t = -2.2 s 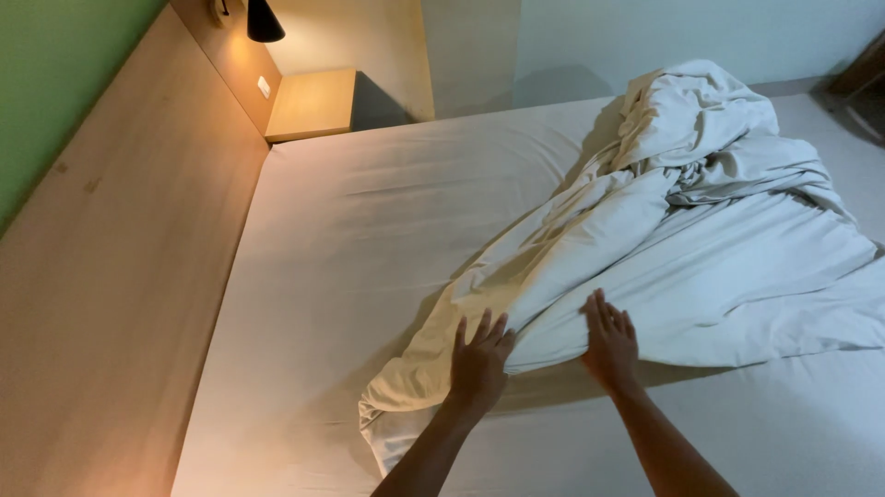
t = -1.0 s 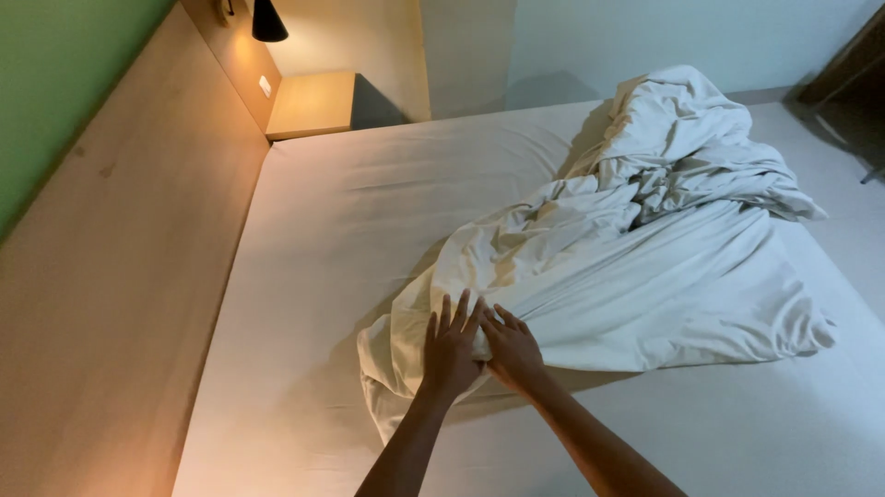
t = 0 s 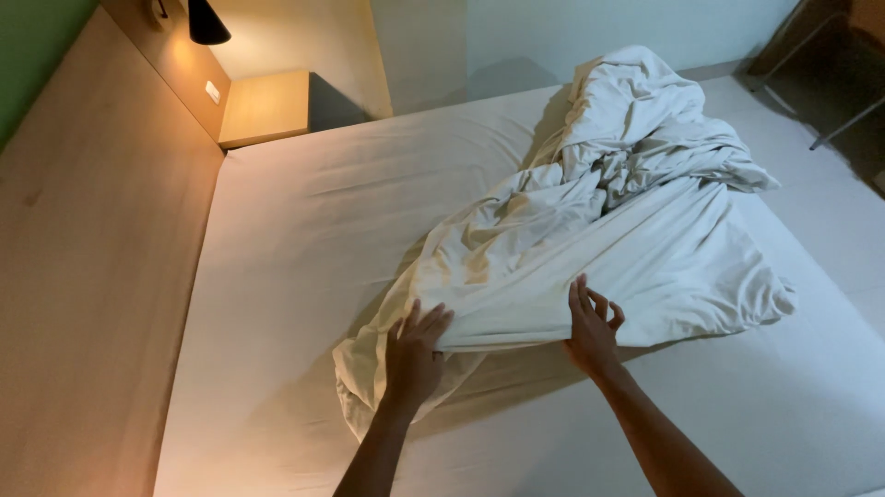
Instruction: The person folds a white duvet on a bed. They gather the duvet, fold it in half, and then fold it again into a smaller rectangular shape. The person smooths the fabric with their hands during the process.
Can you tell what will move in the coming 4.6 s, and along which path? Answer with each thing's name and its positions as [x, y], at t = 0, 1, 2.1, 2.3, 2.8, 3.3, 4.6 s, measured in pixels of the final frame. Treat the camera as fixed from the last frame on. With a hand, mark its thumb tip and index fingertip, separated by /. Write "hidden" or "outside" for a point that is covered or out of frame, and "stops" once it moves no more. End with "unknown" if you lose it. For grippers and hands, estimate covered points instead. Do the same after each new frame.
white duvet: [588, 235] [611, 235] [609, 250] [609, 253] [584, 254] [580, 240] [570, 248]
left hand: [431, 349]/[450, 311] [562, 334]/[583, 302] [616, 339]/[618, 310] [597, 337]/[607, 316] [504, 371]/[518, 336] [501, 349]/[478, 292] [510, 356]/[518, 305]
right hand: [579, 337]/[580, 280] [611, 330]/[647, 286] [625, 358]/[637, 309] [640, 347]/[633, 298] [632, 346]/[621, 297] [487, 352]/[488, 293] [543, 355]/[536, 302]

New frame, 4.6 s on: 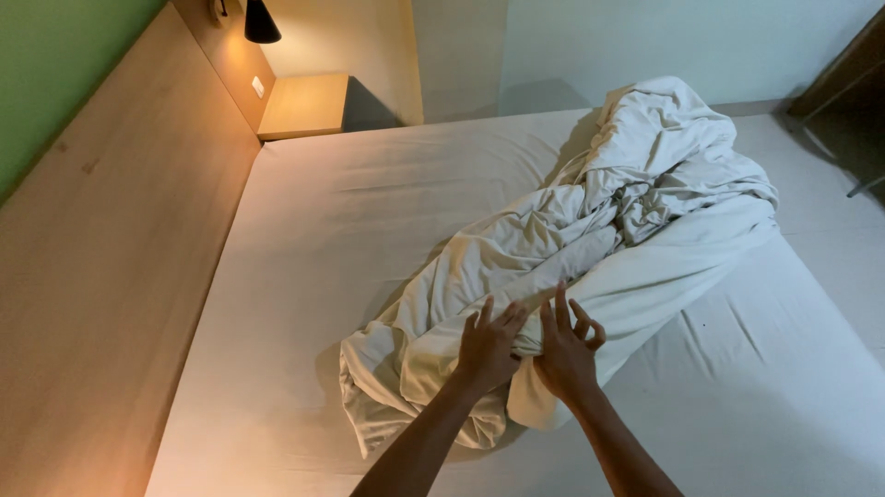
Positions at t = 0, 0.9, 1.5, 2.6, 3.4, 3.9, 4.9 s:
white duvet: [581, 255] [567, 242] [562, 250] [560, 250] [564, 258] [565, 239] [561, 236]
left hand: [514, 357]/[525, 307] [510, 351]/[495, 276] [517, 337]/[513, 297] [519, 325]/[520, 284] [495, 346]/[491, 296] [499, 328]/[543, 301] [538, 371]/[497, 286]
right hand: [547, 359]/[543, 305] [563, 342]/[573, 292] [547, 368]/[570, 308] [570, 411]/[577, 316] [585, 363]/[553, 298] [554, 340]/[535, 273] [561, 319]/[537, 278]

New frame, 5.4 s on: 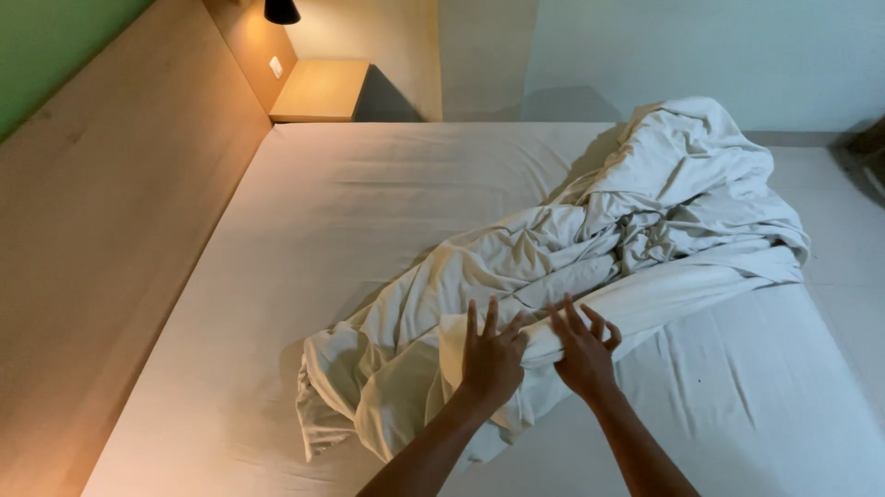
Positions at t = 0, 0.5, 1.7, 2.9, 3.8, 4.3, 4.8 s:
white duvet: [574, 269] [558, 273] [374, 351] [431, 324] [523, 310] [552, 299] [578, 314]
left hand: [511, 350]/[521, 336] [443, 391]/[461, 364] [28, 409]/[24, 383] [193, 435]/[193, 387] [328, 417]/[340, 373] [367, 419]/[356, 362] [452, 421]/[465, 378]
right hand: [560, 349]/[546, 309] [587, 338]/[566, 301] [214, 381]/[187, 350] [362, 378]/[337, 333] [428, 397]/[416, 344] [486, 379]/[488, 340] [487, 424]/[488, 371]

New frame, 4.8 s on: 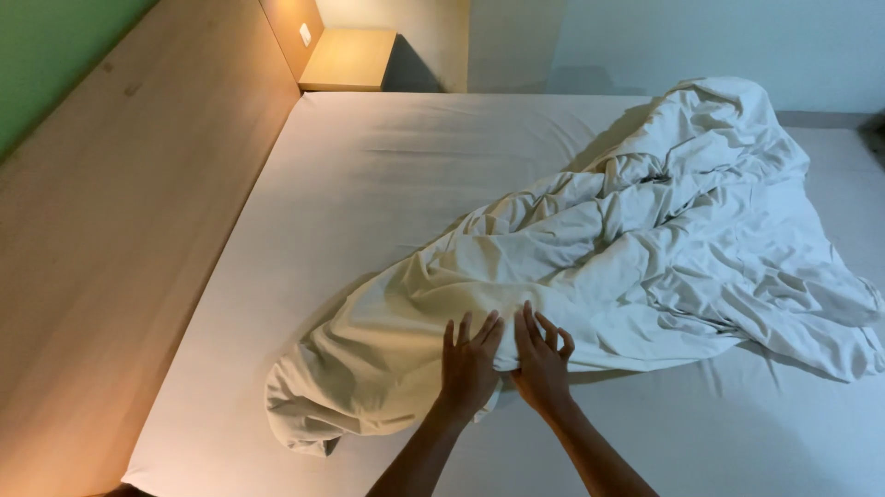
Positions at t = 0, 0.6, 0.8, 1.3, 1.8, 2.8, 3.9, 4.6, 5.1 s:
white duvet: [608, 262] [609, 277] [604, 301] [638, 406] [654, 475] [597, 318] stops
left hand: [486, 358]/[499, 319] [479, 382]/[501, 342] [492, 409]/[517, 368] outside outside outside [730, 429]/[721, 384] [872, 411]/[866, 368] outside
right hand: [516, 365]/[519, 316] [615, 375]/[621, 323] [647, 411]/[650, 363] outside outside outside outside outside outside

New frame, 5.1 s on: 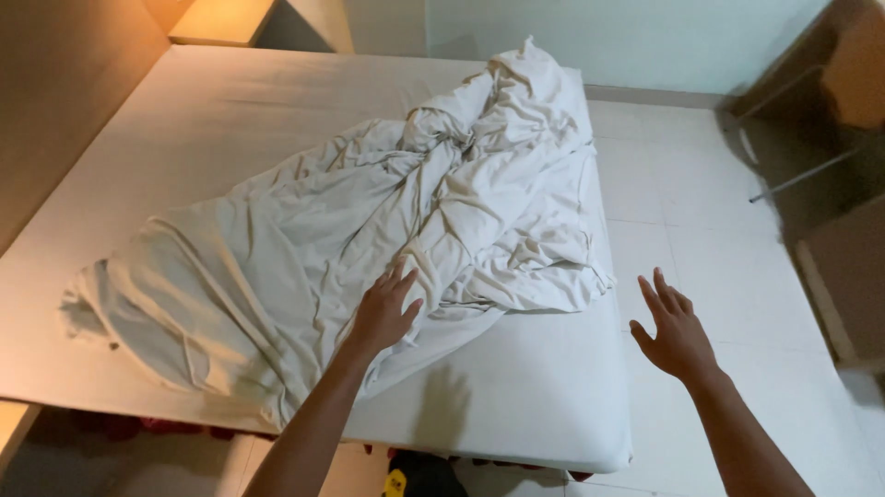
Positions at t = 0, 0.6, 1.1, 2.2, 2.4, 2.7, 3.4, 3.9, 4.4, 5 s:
white duvet: [387, 228] [387, 228] [387, 228] [434, 247] [432, 246] [435, 244] [432, 238] [433, 232] [433, 229] [455, 212]
left hand: [420, 302]/[415, 269] [447, 345]/[430, 317] [495, 361]/[474, 346] [489, 299]/[470, 293] [490, 297]/[472, 293] [492, 298]/[473, 293] [492, 298]/[473, 291] [492, 290]/[474, 285] [486, 292]/[466, 283] [476, 281]/[468, 256]
right hand: [630, 325]/[639, 277] [604, 295]/[596, 255] [588, 286]/[569, 257] [515, 280]/[505, 254] [516, 280]/[507, 252] [518, 281]/[508, 253] [518, 279]/[508, 250] [518, 276]/[511, 248] [516, 272]/[511, 248] [549, 276]/[545, 247]

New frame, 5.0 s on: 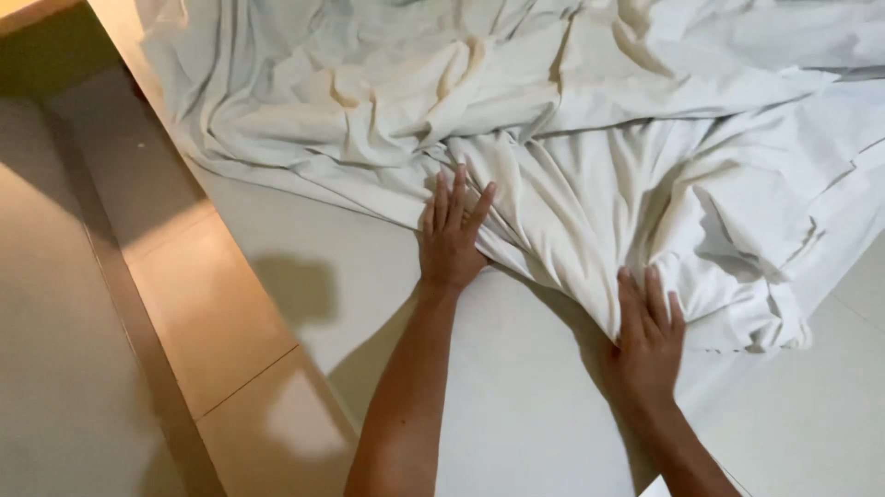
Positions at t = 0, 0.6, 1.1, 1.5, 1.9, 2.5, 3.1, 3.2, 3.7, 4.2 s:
white duvet: [539, 104] [629, 26] [614, 35] [590, 35] [580, 63] [570, 47] [573, 30] [600, 43] [606, 66] [629, 37]
left hand: [485, 235]/[492, 178] [477, 174]/[505, 151] [458, 256]/[484, 210] [452, 252]/[486, 216] [442, 259]/[487, 221] [440, 263]/[491, 223] [444, 263]/[487, 223] [447, 269]/[486, 225] [458, 261]/[480, 232] [461, 253]/[486, 211]
right hand: [589, 324]/[626, 272] [620, 272]/[654, 227] [620, 279]/[666, 223] [650, 325]/[666, 254] [650, 387]/[666, 314] [660, 396]/[671, 320] [543, 393]/[574, 309] [506, 370]/[515, 290] [491, 288]/[494, 212] [514, 276]/[506, 219]

